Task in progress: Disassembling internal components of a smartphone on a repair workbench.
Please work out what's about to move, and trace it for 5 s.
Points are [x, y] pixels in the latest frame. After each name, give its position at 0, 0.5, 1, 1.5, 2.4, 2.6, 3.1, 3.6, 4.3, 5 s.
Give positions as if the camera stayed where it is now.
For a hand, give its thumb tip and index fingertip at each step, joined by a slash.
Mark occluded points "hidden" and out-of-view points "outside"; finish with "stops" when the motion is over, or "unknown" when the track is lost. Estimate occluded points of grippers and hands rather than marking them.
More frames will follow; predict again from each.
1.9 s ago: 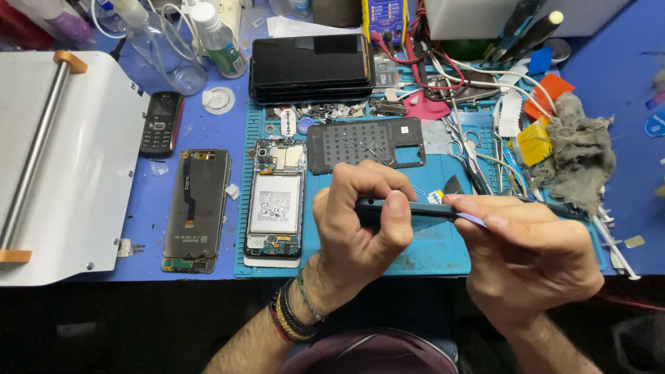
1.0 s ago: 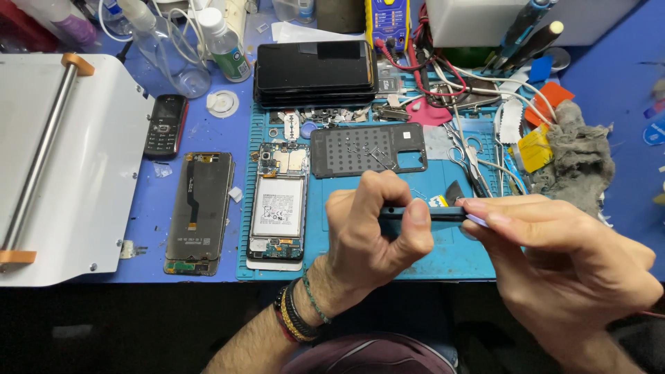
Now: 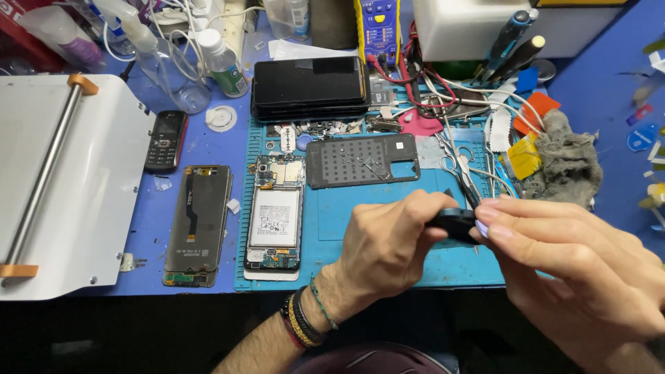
smartphone with yellow-edged battery: [449, 223] [440, 228] [419, 204] [401, 229] [375, 239] [370, 239] [348, 260] [340, 280] [347, 278] [371, 230]
dark phone frame with blue camera surround: [451, 215] [444, 217] [431, 198] [427, 224] [425, 203] [436, 197] [448, 142] [356, 154] [358, 160] [362, 159]
purple plastic pry pick: [482, 228] [493, 224] [519, 200] [498, 211] stops
left hand: [452, 224]/[450, 201] [451, 251]/[427, 194] [437, 240]/[403, 185] [433, 262]/[377, 164] [341, 210]/[400, 182] [337, 207]/[389, 174] [288, 215]/[354, 183] [280, 235]/[345, 202] [288, 233]/[353, 201] [315, 217]/[348, 159]
right hand: [484, 230]/[499, 236] [486, 223]/[523, 229] [525, 199]/[542, 187] [443, 286]/[448, 234] [457, 230]/[432, 229] [476, 213]/[434, 227] [473, 166]/[462, 139] [390, 176]/[365, 125] [382, 189]/[360, 139] [392, 291]/[395, 220]

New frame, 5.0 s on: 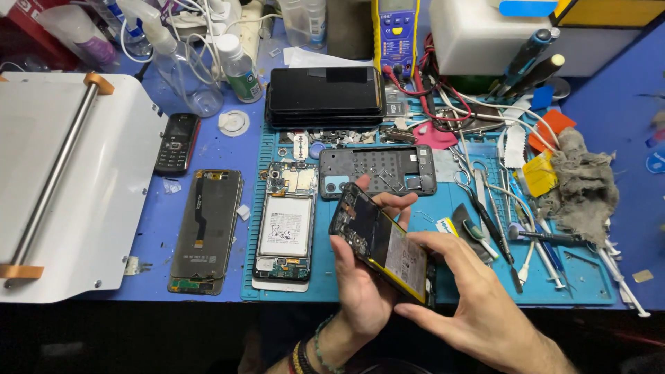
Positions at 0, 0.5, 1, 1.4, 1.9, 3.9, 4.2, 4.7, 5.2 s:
smartphone with yellow-edged battery: [384, 247] [399, 261] [405, 267] [398, 265] [410, 259] [399, 261] stops
left hand: [331, 239]/[365, 176] [390, 290]/[361, 230] [416, 300]/[385, 233] [412, 297]/[378, 228] [399, 286]/[383, 224] [447, 340]/[467, 319] [368, 329]/[363, 320] [340, 278]/[324, 255] [364, 291]/[362, 268]
right hand: [404, 313]/[410, 239] [429, 309]/[426, 246] [432, 311]/[424, 252] [428, 304]/[422, 245] [505, 236]/[514, 223] [506, 244]/[503, 233] [508, 246]/[497, 237] [502, 246]/[490, 238] [501, 248]/[502, 239]

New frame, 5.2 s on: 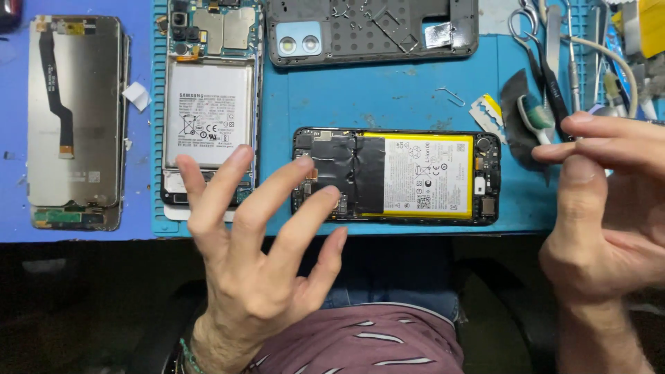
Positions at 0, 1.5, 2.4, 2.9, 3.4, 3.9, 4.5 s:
left hand: [341, 225]/[336, 195] [399, 253]/[388, 194] [377, 212]/[365, 189] [367, 212]/[368, 186] [365, 198]/[355, 197] [370, 204]/[363, 203] [385, 212]/[375, 204]

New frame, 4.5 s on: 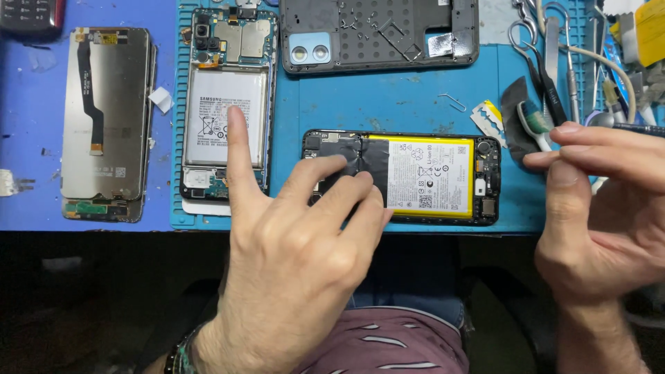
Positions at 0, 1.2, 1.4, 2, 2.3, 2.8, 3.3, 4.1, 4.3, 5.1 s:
flat-tipped metal spudger: [572, 81] [634, 121] [635, 217] [508, 249] [509, 253] [512, 261] [487, 269] [469, 262] [469, 261] [474, 272]
left hand: [384, 212]/[375, 205] [380, 230]/[372, 197] [373, 230]/[361, 199] [364, 222]/[346, 208] [364, 222]/[345, 212] [365, 222]/[345, 213] [367, 220]/[353, 211] [371, 221]/[354, 191] [373, 219]/[355, 187] [386, 227]/[370, 186]
right hand: [565, 156]/[584, 148] [644, 146]/[634, 168] [652, 235]/[630, 219] [442, 230]/[456, 230] [444, 228]/[457, 239] [448, 234]/[462, 246] [413, 240]/[436, 227] [407, 222]/[424, 213] stops

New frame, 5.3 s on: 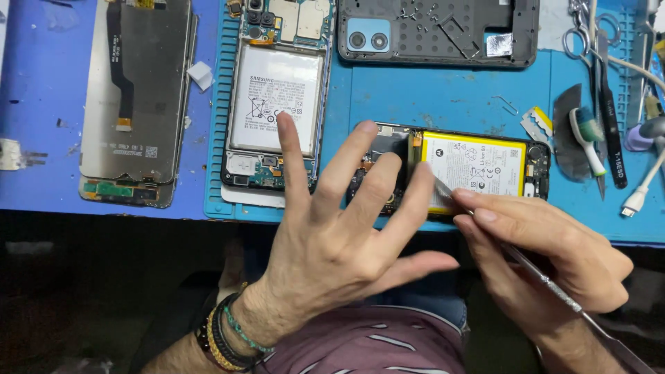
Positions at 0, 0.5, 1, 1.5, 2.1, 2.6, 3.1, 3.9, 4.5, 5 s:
smartphone with yellow-edged battery: [449, 173] [449, 173] [449, 173] [449, 173] [449, 173] [449, 173] [449, 173] [442, 183] [455, 199] [433, 211]
flat-tipped metal spudger: [542, 276] [531, 283] [532, 286] [526, 296] [529, 295] [529, 297] [529, 296] [641, 301] outside [600, 338]
left hand: [461, 256]/[440, 174] [438, 134]/[384, 162] [412, 142]/[383, 158] [407, 138]/[381, 155] [405, 137]/[379, 151] [403, 138]/[377, 156] [407, 138]/[380, 155] [539, 241]/[570, 140] [583, 245]/[590, 232] [512, 215]/[536, 197]
right hand: [462, 223]/[489, 217] [456, 231]/[481, 219] [456, 229]/[481, 222] [453, 239]/[471, 231] [454, 236]/[473, 233] [454, 240]/[474, 235] [456, 244]/[478, 237] [586, 242]/[612, 255] [596, 265]/[627, 273] [549, 325]/[582, 311]

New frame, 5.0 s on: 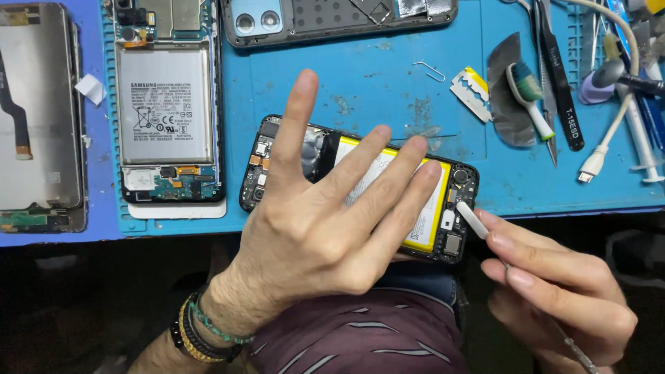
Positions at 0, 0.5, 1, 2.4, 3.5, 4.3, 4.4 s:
flat-tipped metal spudger: [538, 304] [538, 305] [550, 305] [570, 276] [519, 308] [511, 314] [511, 313]
right hand: [491, 295]/[516, 278] [487, 290]/[501, 271] [490, 282]/[498, 272] [507, 238]/[543, 248] [473, 286]/[505, 283] [462, 284]/[493, 280] [463, 286]/[492, 279]

